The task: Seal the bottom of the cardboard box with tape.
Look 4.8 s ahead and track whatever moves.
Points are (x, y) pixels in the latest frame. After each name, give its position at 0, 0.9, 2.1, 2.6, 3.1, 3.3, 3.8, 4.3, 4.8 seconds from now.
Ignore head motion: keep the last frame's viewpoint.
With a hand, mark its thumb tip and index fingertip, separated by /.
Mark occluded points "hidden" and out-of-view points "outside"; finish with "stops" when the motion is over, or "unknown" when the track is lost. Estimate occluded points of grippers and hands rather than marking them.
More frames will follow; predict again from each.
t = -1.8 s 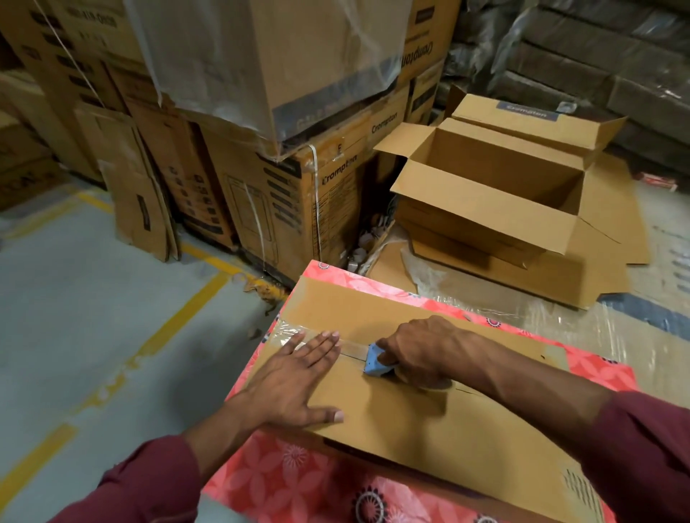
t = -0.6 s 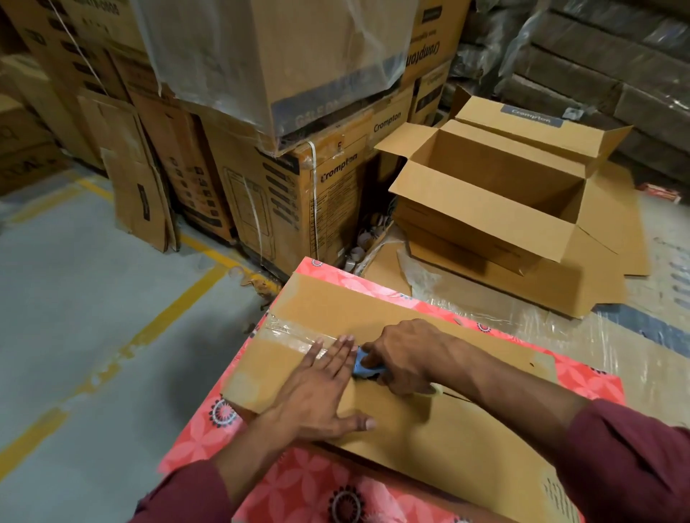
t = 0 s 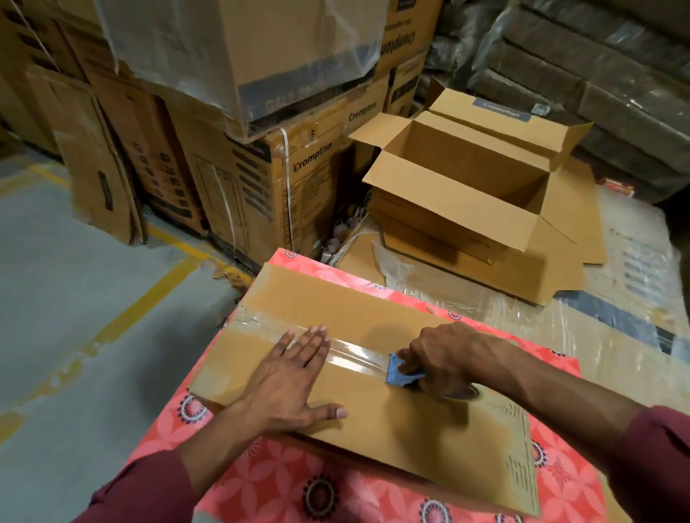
closed brown cardboard box: (361, 377) (342, 382) (353, 386) (361, 381) (366, 378) (370, 379) (390, 391) (405, 397) (436, 406)
blue tape dispenser with clear tape roll: (418, 375) (398, 383) (451, 402) (475, 410) (520, 420) (532, 424) (597, 459) (539, 449) (539, 518)
left hand: (344, 409)/(325, 338) (314, 423)/(317, 351) (354, 407)/(313, 346) (433, 450)/(409, 373) (506, 477)/(481, 384) (502, 477)/(482, 386) (510, 481)/(487, 391) (521, 477)/(526, 418) (528, 485)/(503, 432)
right hand: (422, 383)/(417, 367) (422, 407)/(392, 379) (453, 436)/(429, 389) (493, 409)/(472, 395) (531, 416)/(513, 400) (553, 431)/(534, 415) (636, 484)/(588, 452) (561, 463)/(543, 444) outside/(549, 515)

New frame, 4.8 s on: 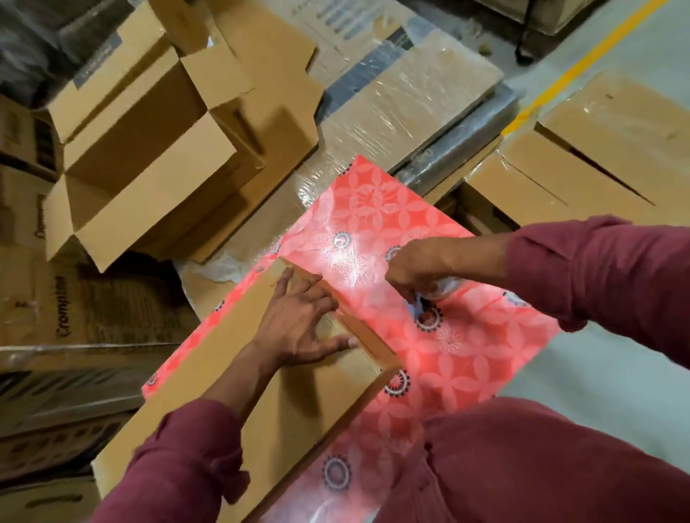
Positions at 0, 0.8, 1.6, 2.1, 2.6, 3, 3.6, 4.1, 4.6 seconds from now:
closed brown cardboard box: (253, 394) (258, 387) (248, 401) (253, 397) (237, 417) (245, 410) (200, 446) (210, 414) (216, 411)
blue tape dispenser with clear tape roll: (429, 295) (429, 275) (431, 264) stops
left hand: (355, 338)/(335, 308) (310, 254)/(285, 239) (298, 257)/(297, 255) (300, 252)/(297, 253) (270, 267)/(268, 253) (160, 461)/(163, 431) outside/(155, 499) (75, 513)/(72, 497) (234, 420)/(160, 469)
right hand: (434, 285)/(425, 291) (393, 284)/(400, 267) (307, 276)/(305, 266) (326, 303)/(331, 280) (297, 277)/(287, 259) (173, 462)/(148, 452) outside/(133, 508) (109, 515)/(113, 478) (228, 322)/(234, 306)

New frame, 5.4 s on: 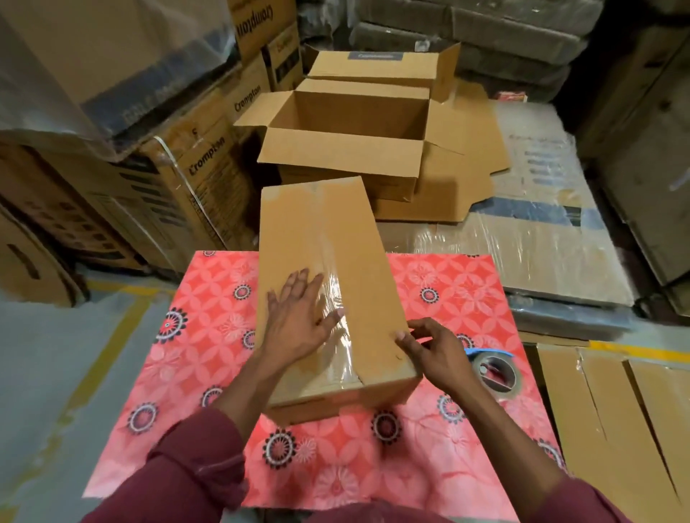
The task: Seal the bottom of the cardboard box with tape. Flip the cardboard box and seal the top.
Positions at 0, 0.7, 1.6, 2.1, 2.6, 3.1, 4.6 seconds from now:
closed brown cardboard box: (329, 291) (328, 294) (310, 296) (310, 296) (310, 296) (310, 296) (317, 300)
blue tape dispenser with clear tape roll: (492, 372) (483, 372) (335, 322) (274, 353) (298, 395) (327, 390) (324, 389)
left hand: (340, 307)/(317, 271) (406, 353)/(382, 315) (289, 302)/(328, 324) (256, 350)/(268, 348) (236, 399)/(238, 407) (238, 403)/(237, 412) (258, 394)/(261, 413)
right hand: (395, 333)/(406, 330) (488, 364)/(475, 350) (350, 332)/(334, 288) (276, 380)/(267, 316) (306, 412)/(300, 375) (338, 407)/(318, 361) (336, 398)/(309, 361)

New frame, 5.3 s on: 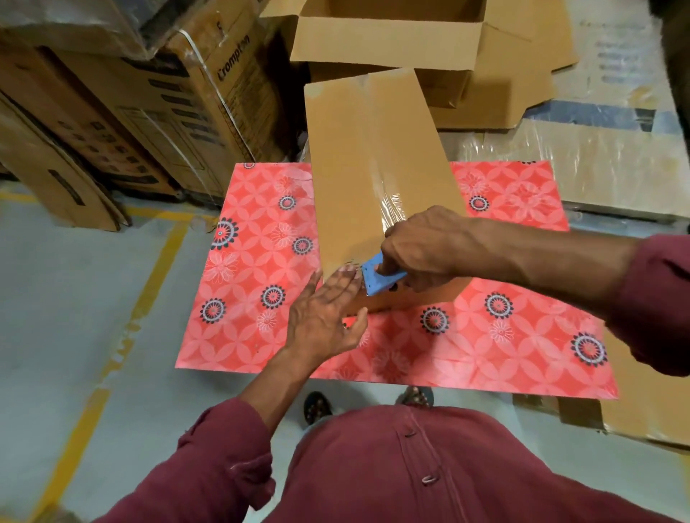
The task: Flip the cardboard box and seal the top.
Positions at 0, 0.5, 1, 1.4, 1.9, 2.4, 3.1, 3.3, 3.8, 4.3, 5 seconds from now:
closed brown cardboard box: (383, 189) (384, 194) (396, 192) (407, 190) (418, 188) (429, 186) (447, 187) (449, 184) (431, 184) (400, 185) (385, 195)
blue tape dispenser with clear tape roll: (451, 261) (490, 258) (493, 258) (562, 253) (536, 264) (527, 264) (535, 298) (534, 301) (528, 294) (536, 294) (536, 294)
left hand: (362, 306)/(354, 273) (372, 310)/(355, 276) (468, 309)/(443, 253) (465, 317)/(441, 258) (474, 295)/(447, 260) (501, 287)/(482, 258) (529, 272)/(500, 263) (523, 262)/(482, 265) (519, 240)/(493, 254) (517, 238)/(505, 240) (511, 253)/(491, 252)

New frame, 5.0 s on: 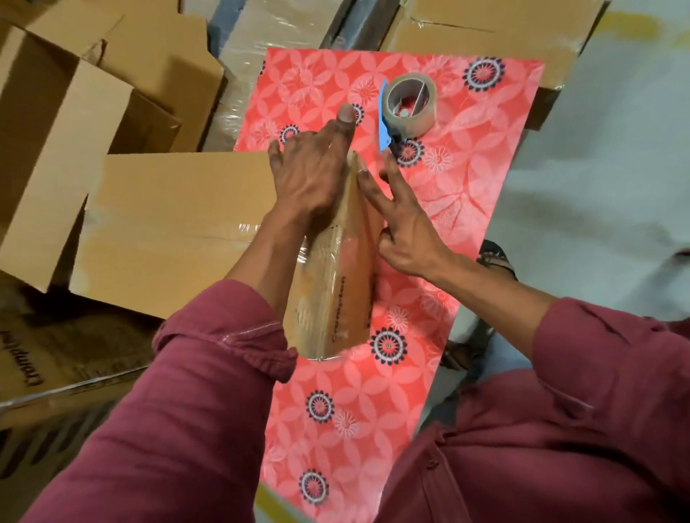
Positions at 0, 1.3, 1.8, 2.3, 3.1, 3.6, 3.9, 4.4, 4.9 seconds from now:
closed brown cardboard box: (226, 243) (234, 240) (234, 242) (220, 248) (202, 281) (205, 276) (207, 271) (201, 269) (205, 249)
left hand: (347, 113)/(342, 139) (322, 91)/(335, 110) (342, 98)/(346, 122) (264, 308)/(259, 294) (330, 343)/(298, 321) (337, 345)/(292, 319) (340, 341)/(296, 314) (285, 286)/(273, 262) (339, 241)/(316, 203)
right hand: (393, 230)/(361, 168) (357, 172)/(345, 158) (355, 170)/(344, 156) (385, 237)/(361, 196) (335, 324)/(314, 293) (327, 339)/(305, 293) (326, 331)/(305, 290) (309, 293)/(316, 224) (362, 269)/(375, 207)

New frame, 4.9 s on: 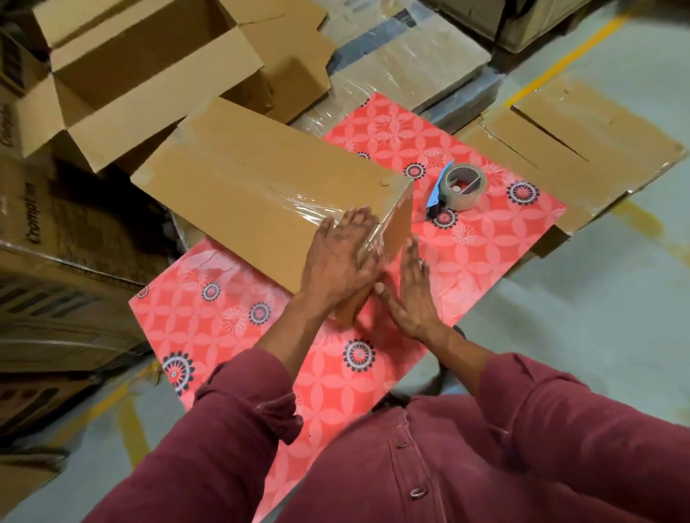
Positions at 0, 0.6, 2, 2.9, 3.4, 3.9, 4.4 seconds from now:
closed brown cardboard box: (280, 205) (280, 200) (278, 201) (263, 199) (281, 196) (238, 251) (233, 269)
left hand: (376, 249)/(371, 216) (374, 259)/(371, 216) (337, 301)/(324, 267) (261, 236)/(253, 231) (237, 193)/(210, 229) (207, 224)/(179, 230) (306, 248)/(284, 246)
right hand: (378, 279)/(408, 242) (382, 262)/(403, 226) (343, 282)/(342, 243) (341, 231)/(337, 208) (312, 158)/(324, 158) (298, 260)/(300, 263) (277, 157)/(296, 125)

